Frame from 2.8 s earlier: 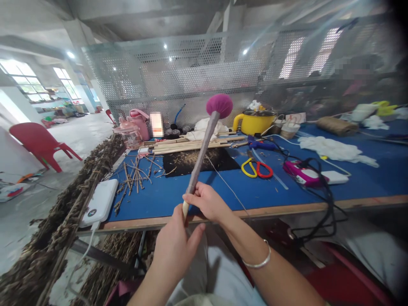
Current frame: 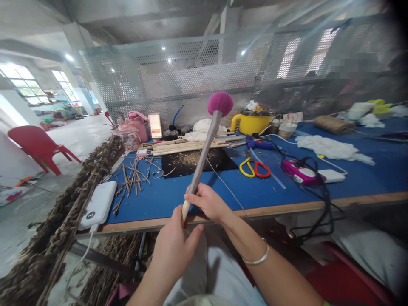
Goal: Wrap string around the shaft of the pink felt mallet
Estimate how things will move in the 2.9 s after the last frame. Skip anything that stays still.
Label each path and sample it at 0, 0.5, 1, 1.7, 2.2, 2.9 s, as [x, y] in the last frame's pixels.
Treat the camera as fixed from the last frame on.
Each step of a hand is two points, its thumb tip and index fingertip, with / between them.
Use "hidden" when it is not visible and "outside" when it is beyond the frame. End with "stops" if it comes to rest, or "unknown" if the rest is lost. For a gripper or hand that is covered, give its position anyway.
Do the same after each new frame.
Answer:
pink felt mallet: [202, 158] [196, 164] [196, 164] [197, 164] [204, 198] [207, 209]
left hand: [198, 223]/[191, 211] [197, 219]/[191, 223] [196, 223]/[189, 221] [195, 214]/[197, 225] [199, 234]/[210, 256] [198, 224]/[209, 215]
right hand: [184, 195]/[188, 194] [186, 195]/[190, 193] [188, 198]/[187, 195] [195, 197]/[191, 197] [206, 221]/[200, 230] [212, 227]/[209, 239]

